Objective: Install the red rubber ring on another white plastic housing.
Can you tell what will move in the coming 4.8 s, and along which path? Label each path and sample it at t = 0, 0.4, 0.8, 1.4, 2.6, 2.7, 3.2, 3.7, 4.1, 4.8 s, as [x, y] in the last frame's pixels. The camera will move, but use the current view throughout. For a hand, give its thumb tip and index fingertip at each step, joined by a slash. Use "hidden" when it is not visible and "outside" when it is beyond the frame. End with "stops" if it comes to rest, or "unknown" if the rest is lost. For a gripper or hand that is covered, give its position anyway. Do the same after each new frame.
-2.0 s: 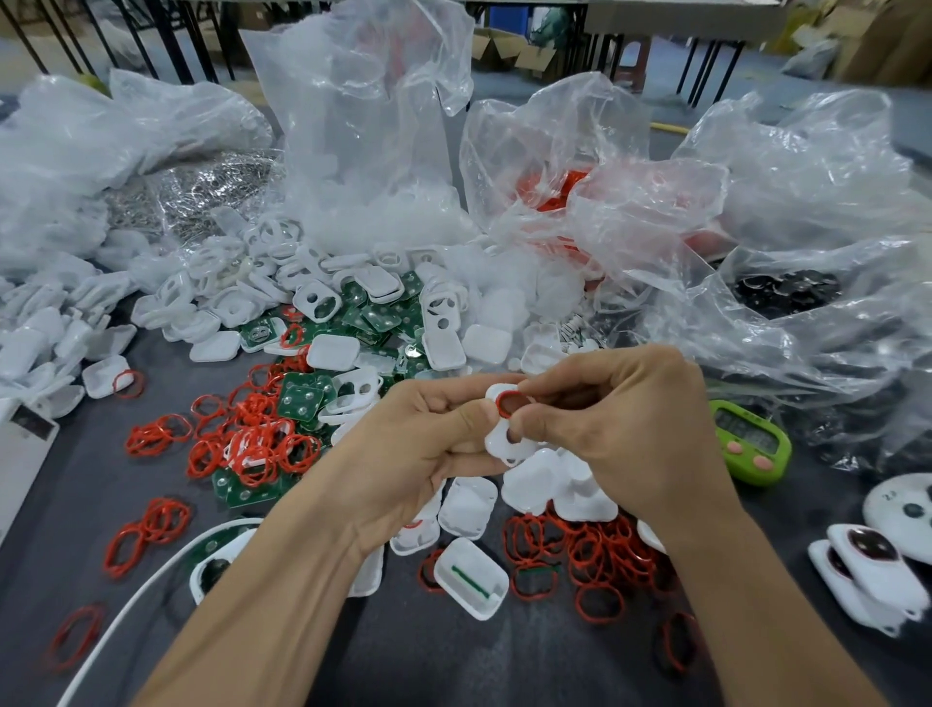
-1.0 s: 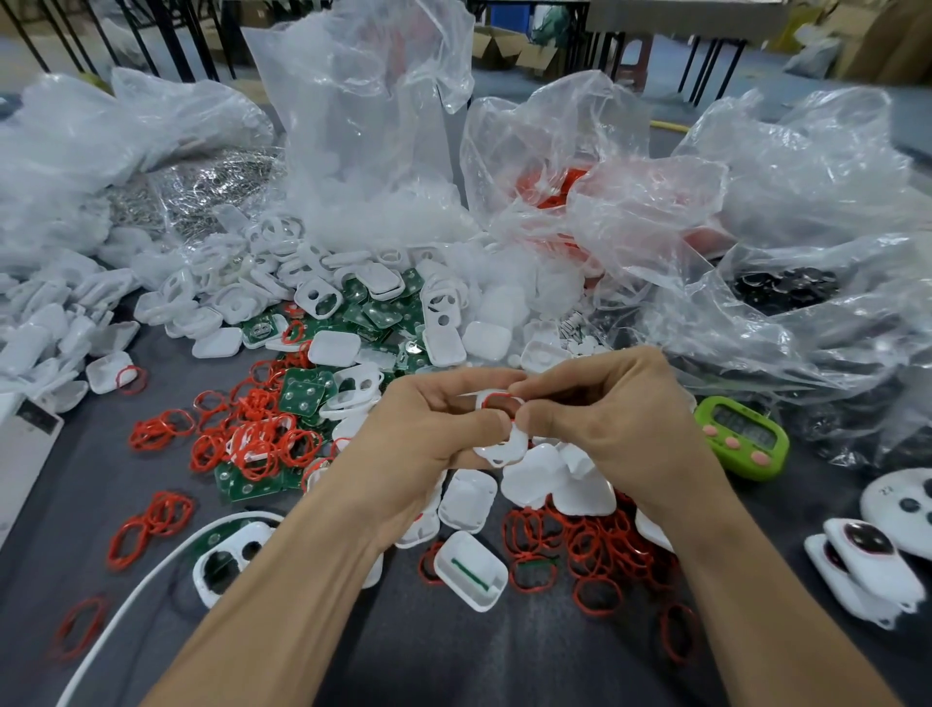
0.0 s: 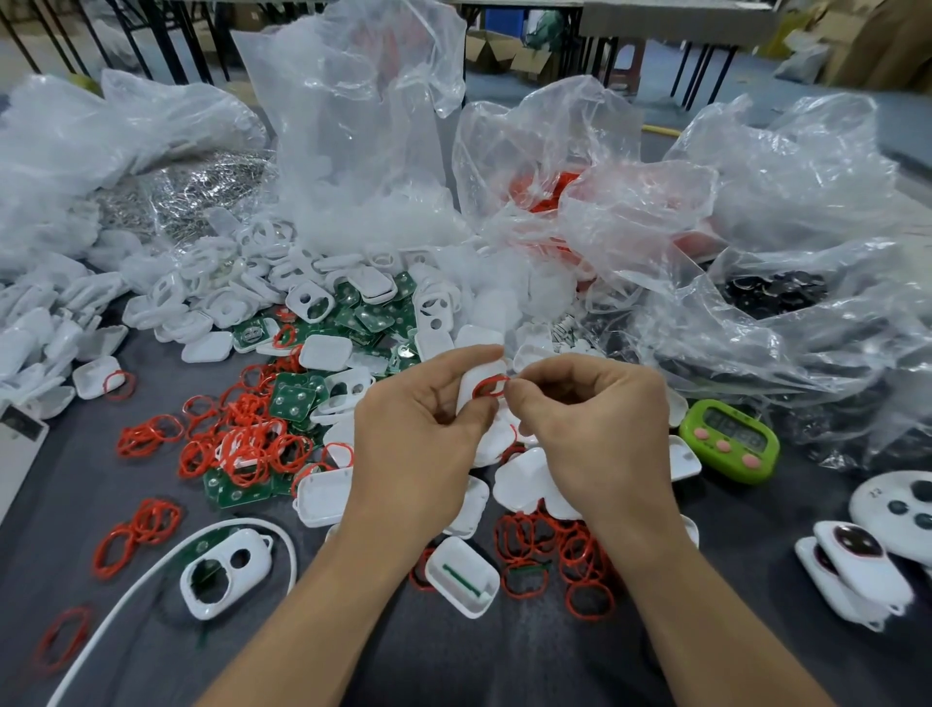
white plastic housing with two holes: [484, 396] [483, 395] [479, 400] [468, 395] [475, 401] [475, 401] [479, 386] [483, 379] [468, 371] [487, 404]
left hand: [492, 397]/[511, 351] [492, 391]/[515, 346] [487, 402]/[508, 353] [481, 395]/[493, 349] [492, 401]/[503, 350] [495, 401]/[505, 351] [495, 396]/[497, 354] [505, 391]/[507, 356] [485, 386]/[495, 349] [502, 425]/[517, 352]
right hand: [506, 380]/[511, 389] [504, 387]/[503, 389] [497, 389]/[497, 399] [490, 384]/[471, 398] [495, 381]/[499, 396] [494, 379]/[502, 397] [500, 387]/[506, 388] [502, 389]/[518, 392] [491, 377]/[494, 372] [517, 375]/[506, 370]

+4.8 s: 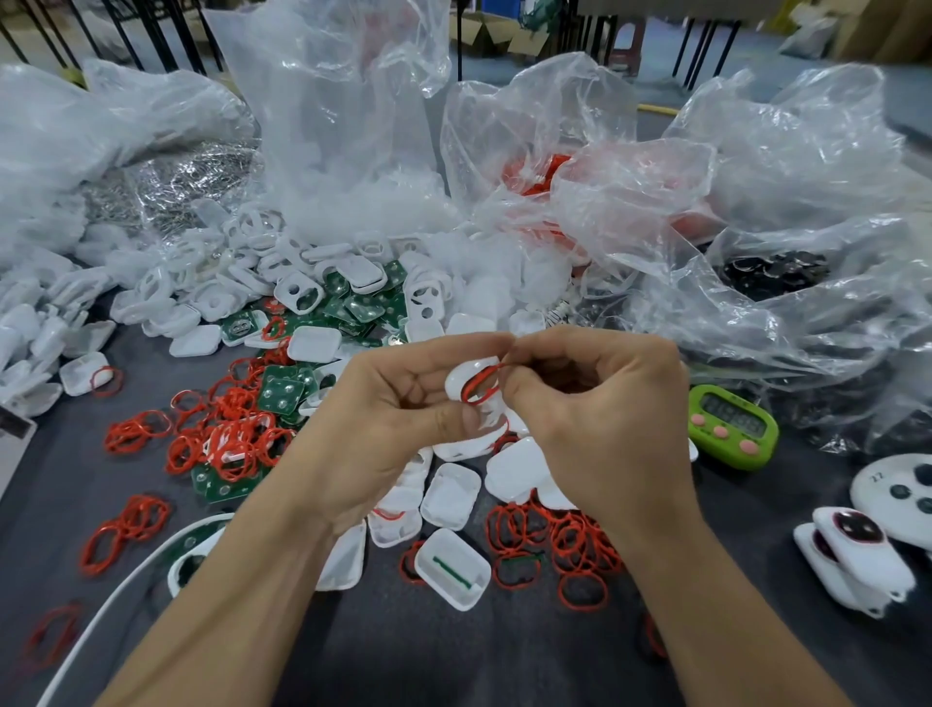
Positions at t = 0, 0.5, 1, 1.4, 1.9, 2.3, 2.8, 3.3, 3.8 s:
white plastic housing with two holes: [475, 394] [475, 396] [473, 395] [469, 393] [465, 374] [479, 398] [479, 388] [483, 391] [486, 398]
left hand: [490, 415]/[506, 340] [504, 437]/[503, 344] [491, 421]/[500, 341] [486, 415]/[494, 339] [470, 394]/[482, 344] [476, 410]/[498, 352] [481, 399]/[486, 333] [483, 402]/[482, 336] [480, 412]/[486, 352]
right hand: [505, 364]/[492, 358] [499, 364]/[490, 356] [497, 363]/[497, 375] [500, 368]/[488, 372] [480, 381]/[476, 346] [492, 369]/[494, 369] [493, 365]/[498, 341] [497, 375]/[494, 368] [507, 373]/[491, 339]

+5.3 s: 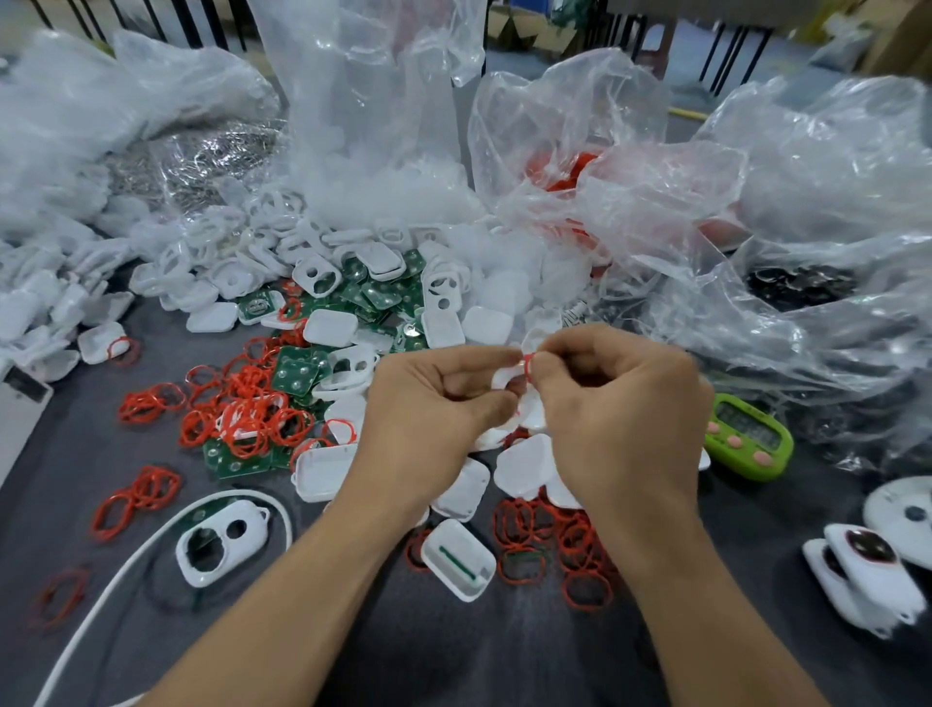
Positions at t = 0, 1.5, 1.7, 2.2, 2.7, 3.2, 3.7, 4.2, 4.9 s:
white plastic housing with two holes: [510, 385] [501, 385] [501, 388] [500, 401] [490, 398] [491, 393] [505, 400] [510, 395] [521, 368]
red rubber ring: [527, 367] [512, 369] [509, 373] [505, 383] [494, 382] [493, 374] [503, 382] [508, 380] [520, 355]
left hand: [508, 402]/[520, 353] [494, 395]/[500, 342] [496, 400]/[501, 348] [498, 399]/[508, 358] [486, 402]/[499, 363] [483, 387]/[494, 354] [487, 396]/[506, 358] [499, 385]/[516, 355] [476, 351]/[465, 319]
right hand: [534, 350]/[531, 358] [515, 376]/[514, 349] [507, 388]/[504, 355] [506, 395]/[502, 363] [502, 386]/[490, 364] [511, 369]/[514, 341] [531, 383]/[509, 375] [516, 376]/[517, 371] [522, 356]/[508, 343]

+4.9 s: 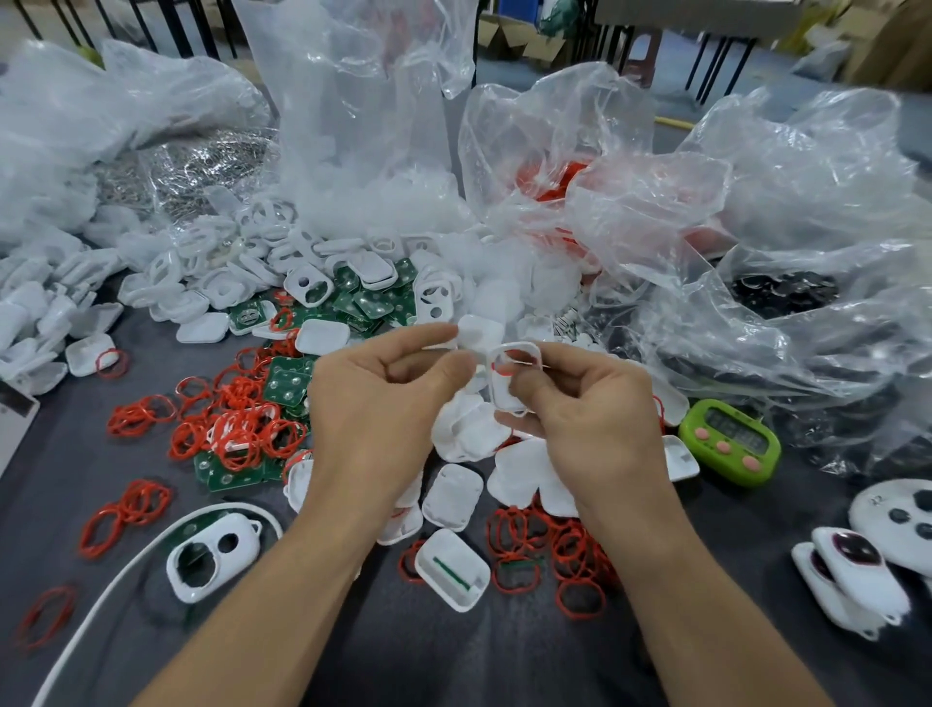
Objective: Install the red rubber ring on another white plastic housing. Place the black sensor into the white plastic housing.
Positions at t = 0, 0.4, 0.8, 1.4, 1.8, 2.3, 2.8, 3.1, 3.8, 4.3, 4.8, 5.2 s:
white plastic housing with two holes: [513, 378] [463, 375] [413, 353] [426, 344] [441, 360] [470, 359] [442, 349] [453, 362] [465, 371] [484, 378] [475, 375] [497, 387]
red rubber ring: [511, 364] [465, 360] [408, 337] [421, 329] [439, 346] [468, 344] [439, 334] [452, 348] [464, 355] [485, 364] [478, 364] hidden
black oval sensor: hidden hidden hidden hidden hidden hidden hidden hidden hidden [526, 358] [504, 369] [503, 377]
clear plastic bag of black sensors: [782, 329] [782, 329] [782, 329] [782, 329] [782, 329] [782, 329] [867, 308] [845, 319] [874, 333] [765, 327] stops
left hand: [468, 361]/[456, 329] [453, 356]/[475, 358] [403, 341]/[419, 354] [427, 354]/[438, 334] [435, 357]/[447, 345] [458, 366]/[484, 347] [434, 352]/[438, 334] [454, 368]/[452, 351] [464, 376]/[466, 355] [478, 374]/[490, 360] [476, 373]/[484, 356] [498, 388]/[519, 360]
right hand: [514, 366]/[500, 353] [526, 354]/[516, 361] [586, 344]/[554, 339] [575, 327]/[562, 316] [506, 354]/[497, 362] [502, 359]/[498, 363] [702, 274]/[675, 262] [688, 325]/[676, 322] [689, 263]/[678, 247] [532, 371]/[526, 356] [518, 368]/[518, 364] [511, 366]/[510, 362]

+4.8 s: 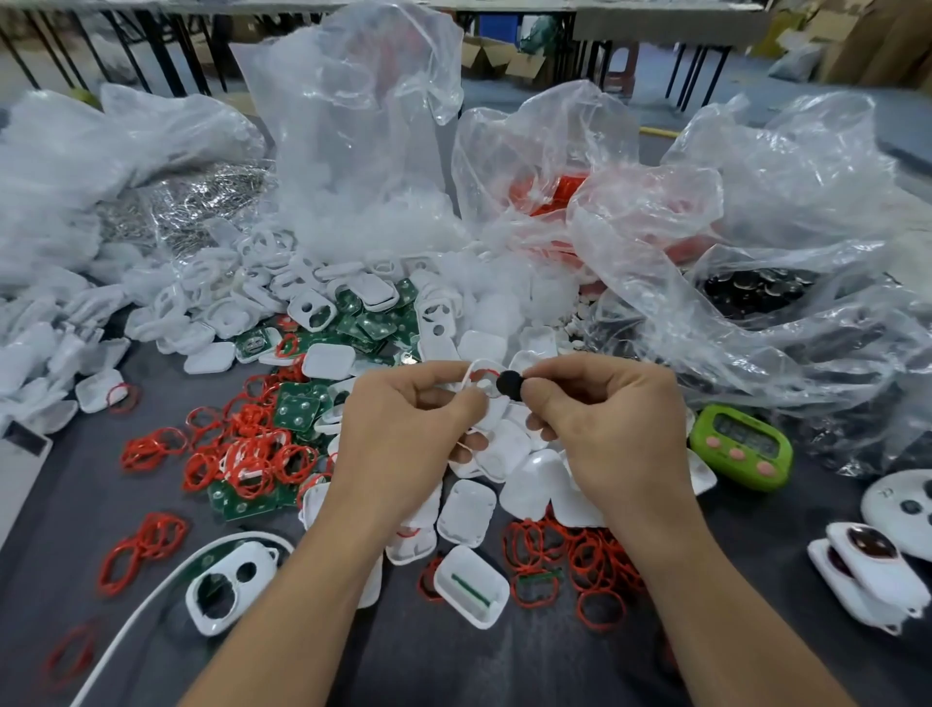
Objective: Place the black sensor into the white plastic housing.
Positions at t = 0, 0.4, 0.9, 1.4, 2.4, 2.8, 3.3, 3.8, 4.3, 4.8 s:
white plastic housing with two holes: [482, 391] [504, 401] [509, 405] [501, 421] [502, 417] [495, 404] [484, 386] [489, 373] [500, 383] [513, 387]
red rubber ring: [484, 379] hidden hidden hidden hidden hidden [481, 374] [489, 366] [500, 373] [511, 378]
black oval sensor: [510, 383] [510, 390] [510, 388] [502, 401] [502, 401] [496, 387] [542, 355] [556, 388] [553, 408] [525, 438]
left hand: [482, 388]/[489, 371] [505, 402]/[525, 374] [499, 402]/[519, 396] [498, 393]/[511, 414] [487, 392]/[510, 376] [490, 380]/[484, 359] [487, 389]/[478, 350] [495, 385]/[481, 344] [496, 398]/[495, 351] [502, 403]/[505, 356]
right hand: [524, 381]/[523, 378] [516, 380]/[516, 376] [509, 375]/[516, 367] [506, 391]/[506, 381] [499, 408]/[488, 385] [505, 397]/[511, 350] [533, 364]/[536, 346] [538, 405]/[560, 384] [527, 431]/[558, 406] [508, 443]/[522, 431]

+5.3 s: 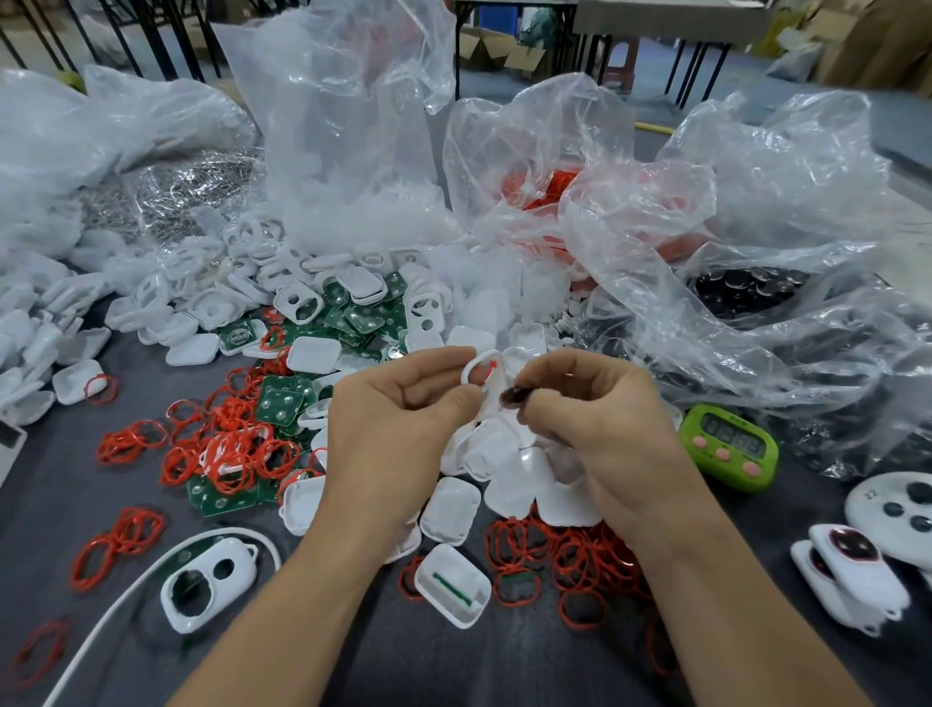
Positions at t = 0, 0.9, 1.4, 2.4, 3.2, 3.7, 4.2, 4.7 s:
white plastic housing with two holes: [485, 382] [501, 413] [495, 416] [420, 370] [421, 368] [447, 385] [458, 377] [471, 374]
red rubber ring: [482, 372] hidden hidden [421, 355] [421, 358] [448, 372] [456, 364] [470, 359]
black oval sensor: [517, 395] [494, 396] [488, 397] [421, 355] [421, 358] [448, 372] [456, 364] [470, 359]
small white button: hidden hidden hidden hidden [464, 371] [489, 375] stops
left hand: [480, 390]/[480, 353] [493, 408]/[504, 379] [489, 410]/[499, 378] [421, 359]/[449, 370] [404, 356]/[437, 366] [436, 366]/[468, 370] [431, 364]/[472, 368] [446, 365]/[480, 388]
right hand: [521, 407]/[516, 392] [490, 382]/[516, 392] [495, 390]/[504, 398] [596, 408]/[565, 397] [475, 368]/[467, 367] [496, 376]/[485, 377] [492, 384]/[491, 370] [485, 371]/[483, 369]

